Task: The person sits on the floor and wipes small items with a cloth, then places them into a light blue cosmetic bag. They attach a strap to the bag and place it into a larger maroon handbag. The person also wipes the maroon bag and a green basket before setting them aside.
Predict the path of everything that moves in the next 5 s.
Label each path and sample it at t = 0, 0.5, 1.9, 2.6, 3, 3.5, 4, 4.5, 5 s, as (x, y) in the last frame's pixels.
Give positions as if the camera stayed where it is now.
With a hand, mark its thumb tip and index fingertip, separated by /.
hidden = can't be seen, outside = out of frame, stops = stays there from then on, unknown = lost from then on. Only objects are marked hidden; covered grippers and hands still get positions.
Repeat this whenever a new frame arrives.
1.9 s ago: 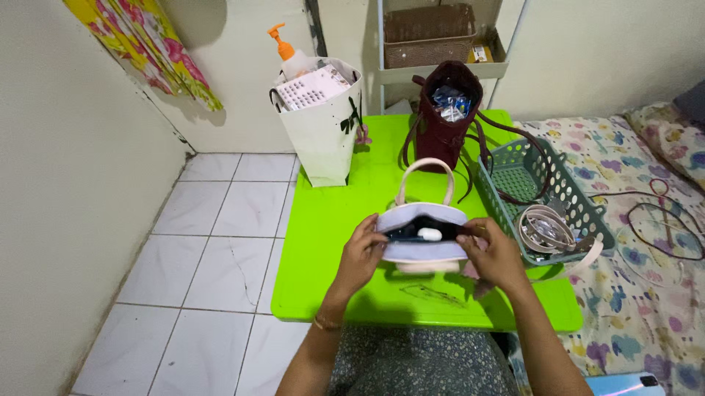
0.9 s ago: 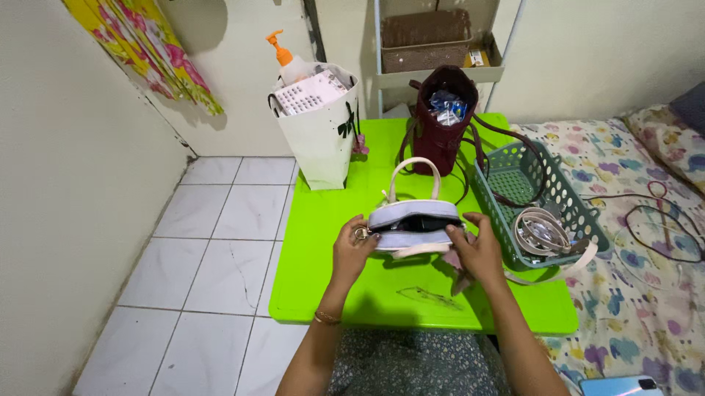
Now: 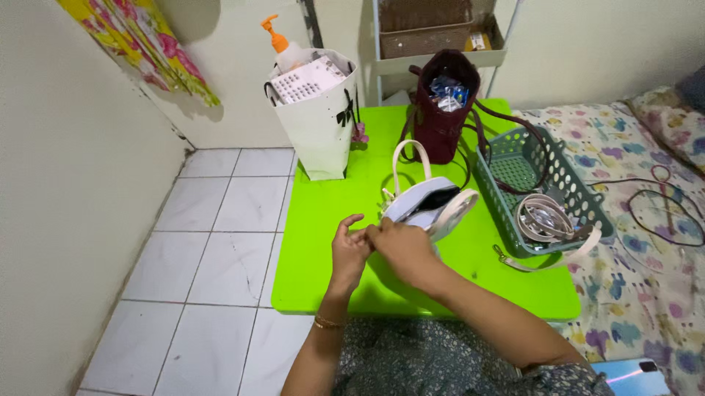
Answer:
light blue cosmetic bag: (423, 211) (432, 223) (412, 234) (331, 197) (322, 190) (329, 187) (321, 194) stops
pink-grey cloth: (466, 239) (466, 252) (481, 267) (449, 273) (512, 260) (582, 246) (642, 229) (612, 222) (639, 224)
cream bag strap: (544, 220) (544, 220) (544, 220) (544, 220) (544, 220) (554, 216) (582, 166) (607, 160) (680, 158)
left hand: (375, 238)/(362, 217) (424, 253)/(400, 217) (405, 242)/(366, 172) (315, 160)/(305, 152) (321, 159)/(314, 152) (338, 176)/(303, 145) (375, 230)/(362, 208) (507, 259)/(513, 240) (522, 274)/(516, 248)
right hand: (382, 242)/(379, 234) (439, 240)/(439, 228) (459, 239)/(458, 213) (426, 243)/(421, 226) (551, 240)/(570, 211) (585, 229)/(585, 226) (607, 195)/(607, 186) (609, 175)/(616, 169) (677, 174)/(685, 177)

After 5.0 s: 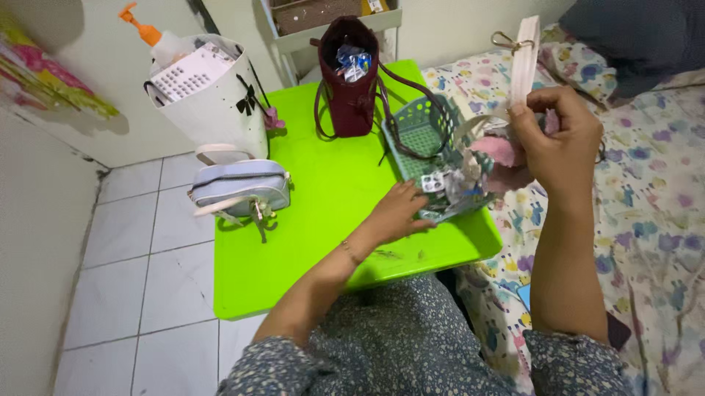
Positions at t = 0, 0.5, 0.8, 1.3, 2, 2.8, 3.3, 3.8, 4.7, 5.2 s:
pink-grey cloth: (501, 161) (444, 151) (405, 197) (396, 212) (386, 206) (398, 227) (375, 255) (374, 263) (373, 231) (340, 223)
cream bag strap: (518, 93) (442, 114) (381, 172) (375, 180) (374, 166) (367, 192) stops
green plastic basket: (437, 156) (337, 214) (326, 220) (326, 220) (326, 220) (315, 219) (309, 206) (294, 208) (283, 210) (283, 210)
small red and white tube: hidden (354, 252) (354, 252) (354, 252) (354, 252) hidden hidden (328, 240) (317, 199) (331, 204)
left hand: (433, 228)/(426, 205) (318, 293)/(314, 270) (309, 284)/(307, 267) (335, 279)/(335, 270) (323, 247)/(327, 239) (327, 266)/(332, 259) (324, 244)/(325, 232) (311, 221)/(312, 209) (319, 214)/(316, 213) (329, 225)/(324, 216)
right hand: (521, 109)/(527, 110) (473, 109)/(478, 113) (401, 171)/(409, 166) (384, 187)/(391, 164) (378, 173)/(387, 178) (381, 196)/(388, 191) (356, 232)/(356, 219) (353, 253)/(352, 246) (374, 203)/(373, 202) (328, 209)/(330, 196)

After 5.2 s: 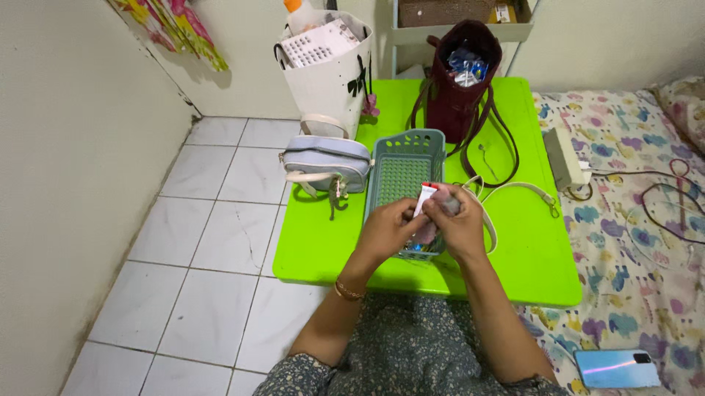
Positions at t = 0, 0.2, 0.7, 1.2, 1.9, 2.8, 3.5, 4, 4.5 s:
pink-grey cloth: (435, 220) (440, 222) (433, 205) (438, 209) (442, 227) (435, 227) (451, 229) (447, 225) (480, 226)
small red and white tube: (425, 199) (426, 204) (420, 217) (424, 222) (429, 228) (448, 195) (440, 214) (429, 208) (429, 200)
left hand: (426, 218)/(422, 209) (432, 219)/(429, 212) (427, 224)/(427, 211) (431, 225)/(428, 215) (424, 219)/(436, 210) (423, 218)/(427, 215) (428, 231)/(430, 225) (418, 220)/(411, 193) (414, 214)/(409, 188)
right hand: (427, 203)/(432, 191) (434, 198)/(441, 202) (428, 197)/(434, 179) (431, 204)/(434, 186) (446, 199)/(445, 175) (430, 212)/(454, 180) (461, 188)/(458, 189) stops

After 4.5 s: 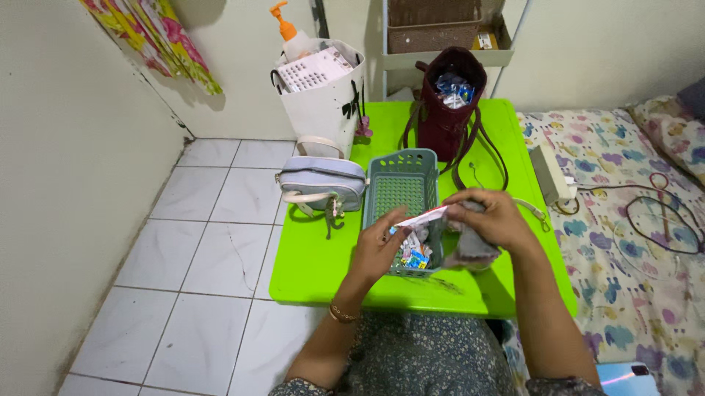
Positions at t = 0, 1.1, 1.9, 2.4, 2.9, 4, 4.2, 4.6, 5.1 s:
pink-grey cloth: (471, 242) (415, 232) (417, 235) (417, 241) (411, 244) stops
small red and white tube: (422, 218) (459, 93) stops
metal nail clipper: (388, 234) (386, 215) (399, 219) (404, 230) (402, 226) (402, 217) (402, 225) stops
left hand: (408, 232)/(402, 207) (391, 218)/(382, 205) (402, 223)/(391, 204) (414, 235)/(411, 219) (405, 229)/(409, 220) (396, 229)/(400, 214) (404, 232)/(410, 220) (397, 228)/(406, 213) (402, 234)/(416, 227)
right hand: (451, 209)/(447, 202) (424, 208)/(424, 203) (429, 221)/(441, 195) (417, 222)/(417, 218) (412, 221)/(407, 212) (406, 230)/(411, 204) (413, 220)/(410, 214) (404, 228)/(403, 203) (412, 217)/(408, 214)

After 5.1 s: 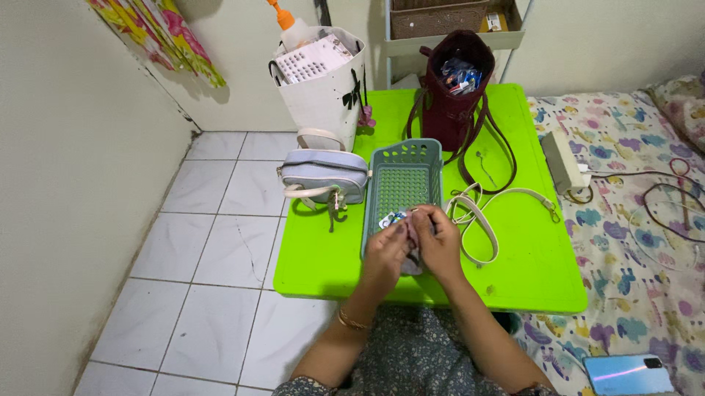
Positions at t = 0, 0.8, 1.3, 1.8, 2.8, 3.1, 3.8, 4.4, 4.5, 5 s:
pink-grey cloth: (412, 242) (419, 241) (420, 241) (406, 236) (405, 191) (390, 192) (403, 217) (396, 219) stops
metal nail clipper: (409, 218) (410, 219) (413, 223) (386, 212) (387, 139) (371, 150) (380, 177) (370, 181) (370, 181) (369, 173)
left hand: (405, 230)/(419, 222) (407, 229)/(411, 222) (419, 244)/(420, 236) (390, 217)/(396, 207) (401, 244)/(401, 235) (367, 231)/(368, 225) (279, 166)/(281, 167) (277, 168)/(279, 166) (276, 167)/(279, 161) (360, 175)/(353, 161)
right hand: (416, 213)/(412, 210) (444, 198)/(426, 201) (429, 210)/(421, 213) (400, 225)/(407, 207) (376, 148)/(373, 138) (363, 163)/(361, 154) (371, 187)/(371, 179) (357, 186)/(352, 177) (357, 187)/(352, 178) (359, 190)/(357, 184)

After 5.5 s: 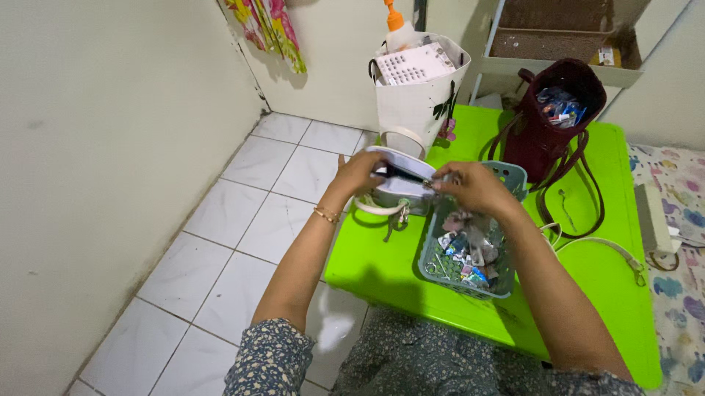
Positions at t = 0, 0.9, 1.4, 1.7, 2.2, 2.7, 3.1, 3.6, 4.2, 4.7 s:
pink-grey cloth: (469, 229) (501, 233) (553, 314) (555, 348) (539, 340) (546, 332) stops
metal nail clipper: (452, 178) (516, 180) (570, 268) (557, 299) (542, 292) (560, 291) (557, 292) (551, 288) hidden hidden
bunch of small sachets: (465, 262) (465, 262) (465, 262) (486, 272) (489, 279) (488, 209) stops
left hand: (382, 184)/(385, 159) (387, 177)/(386, 159) (466, 282)/(484, 239) (471, 288)/(493, 244) (472, 284)/(492, 264) (486, 213)/(485, 198) (485, 208)/(493, 188) (465, 239)/(468, 225) (478, 222)/(482, 211) (494, 273)/(504, 254)
right hand: (435, 189)/(437, 179) (490, 175)/(491, 164) (545, 255)/(544, 247) (531, 294)/(528, 280) (518, 287)/(512, 282) (537, 283)/(529, 276) (533, 285)/(526, 280) (529, 279)/(524, 275) stops

